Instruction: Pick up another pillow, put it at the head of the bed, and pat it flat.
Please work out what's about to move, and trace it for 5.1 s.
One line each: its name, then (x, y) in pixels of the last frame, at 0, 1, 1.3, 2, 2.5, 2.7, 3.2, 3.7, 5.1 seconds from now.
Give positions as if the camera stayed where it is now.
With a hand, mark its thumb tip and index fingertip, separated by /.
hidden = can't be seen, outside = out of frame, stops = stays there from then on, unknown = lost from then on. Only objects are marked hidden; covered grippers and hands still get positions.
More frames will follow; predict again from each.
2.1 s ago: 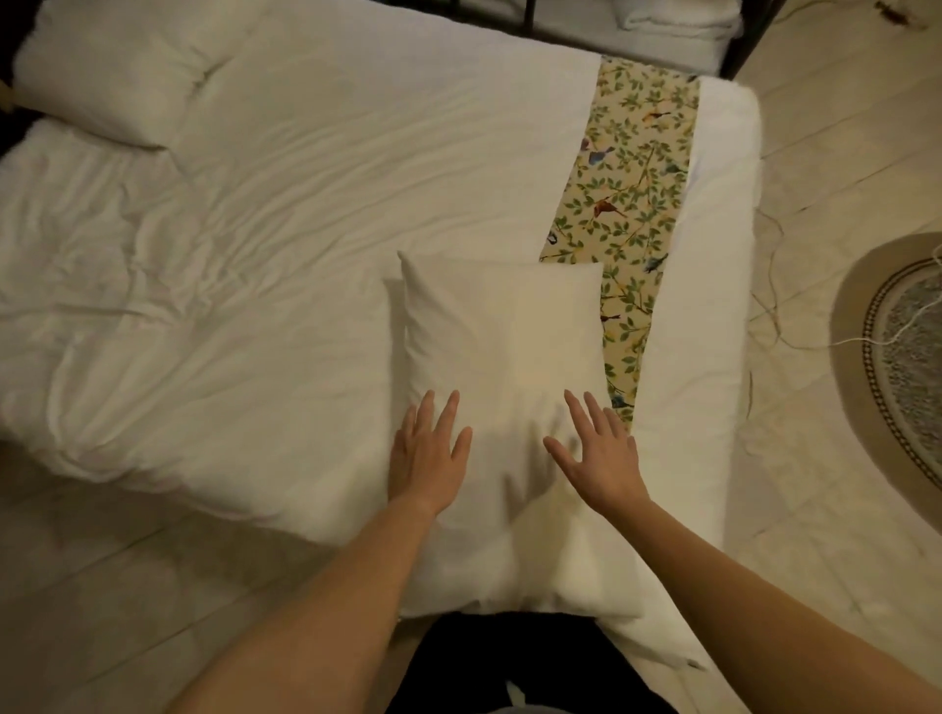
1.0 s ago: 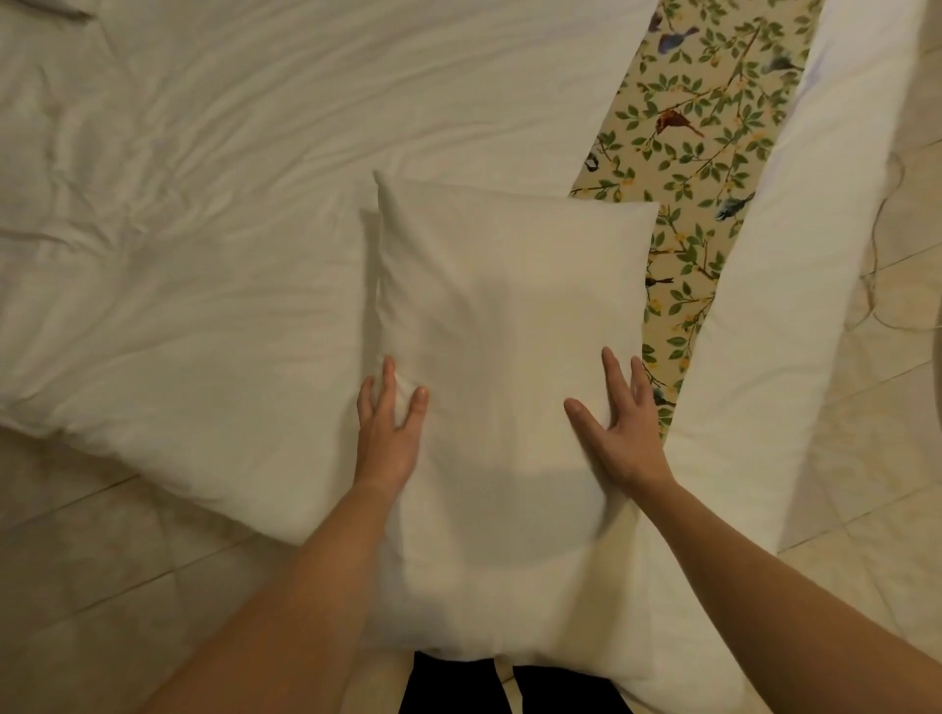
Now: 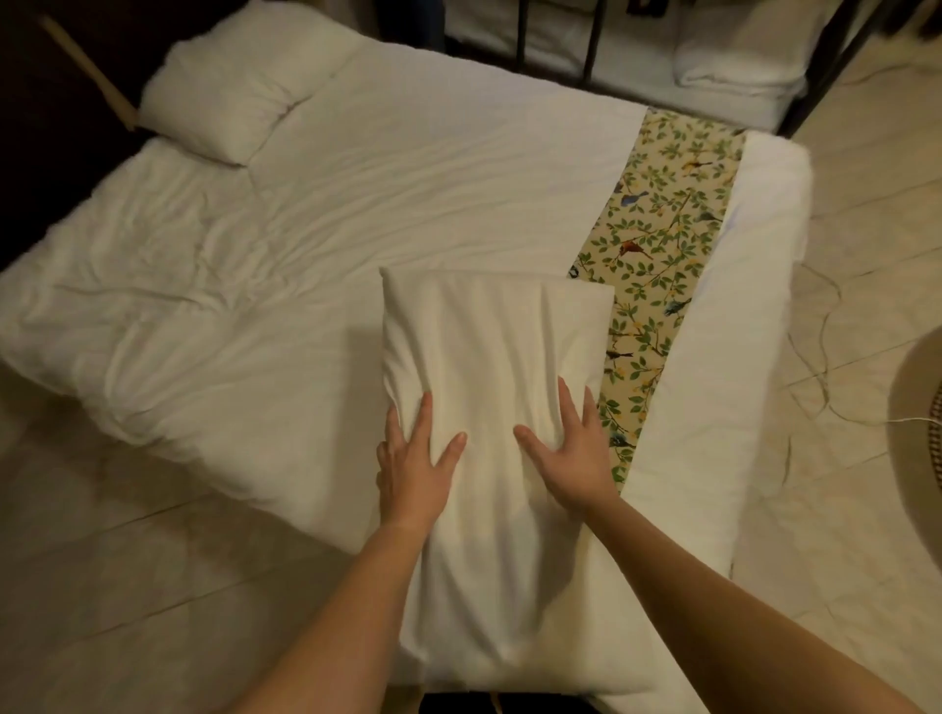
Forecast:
white pillow: (500, 464) (296, 479) (166, 499) (59, 420) (44, 352) (26, 329) (13, 277) (51, 223) (122, 244)
left hand: (462, 436)/(426, 394) (171, 474)/(124, 430) outside outside outside outside outside outside (13, 173)/(26, 158)
right hand: (517, 422)/(565, 375) (219, 453)/(299, 371) (33, 478)/(120, 388) outside outside outside outside outside (28, 174)/(73, 167)

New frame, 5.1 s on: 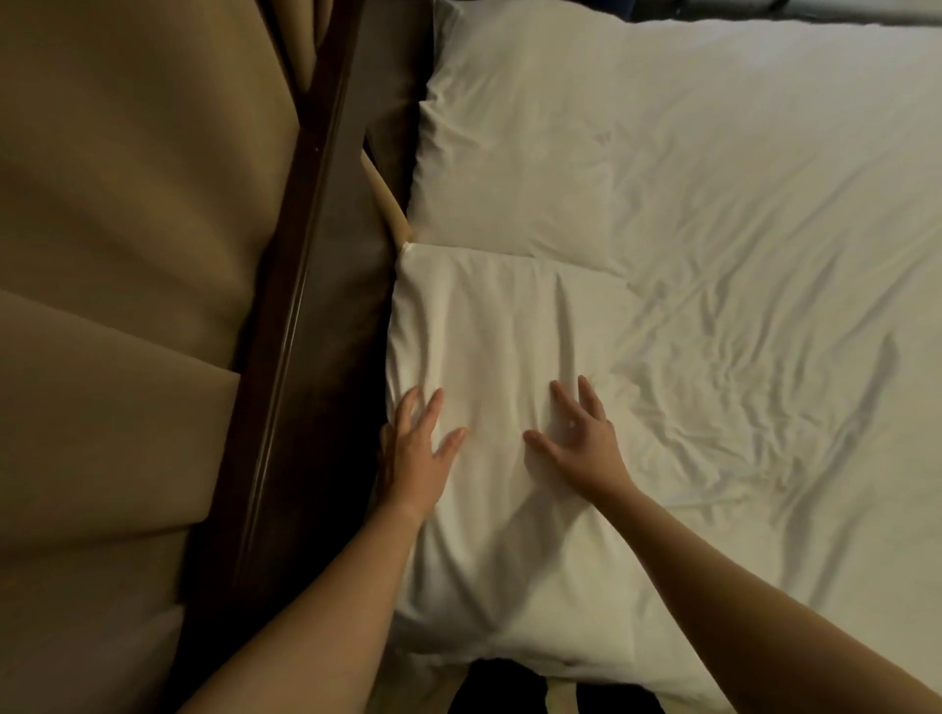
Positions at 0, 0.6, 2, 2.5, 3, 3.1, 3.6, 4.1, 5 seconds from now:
left hand: (461, 433)/(440, 396) (470, 362)/(458, 326) (479, 316)/(467, 285) (438, 318)/(424, 295) (474, 396)/(466, 362) (459, 401)/(450, 369) (428, 417)/(414, 387) (476, 487)/(468, 447) (461, 532)/(450, 488)
right hand: (528, 434)/(554, 387) (512, 353)/(530, 316) (553, 313)/(564, 287) (600, 328)/(617, 316) (518, 385)/(531, 350) (530, 388)/(546, 355) (588, 414)/(616, 389) (516, 492)/(536, 451) (494, 534)/(516, 488)

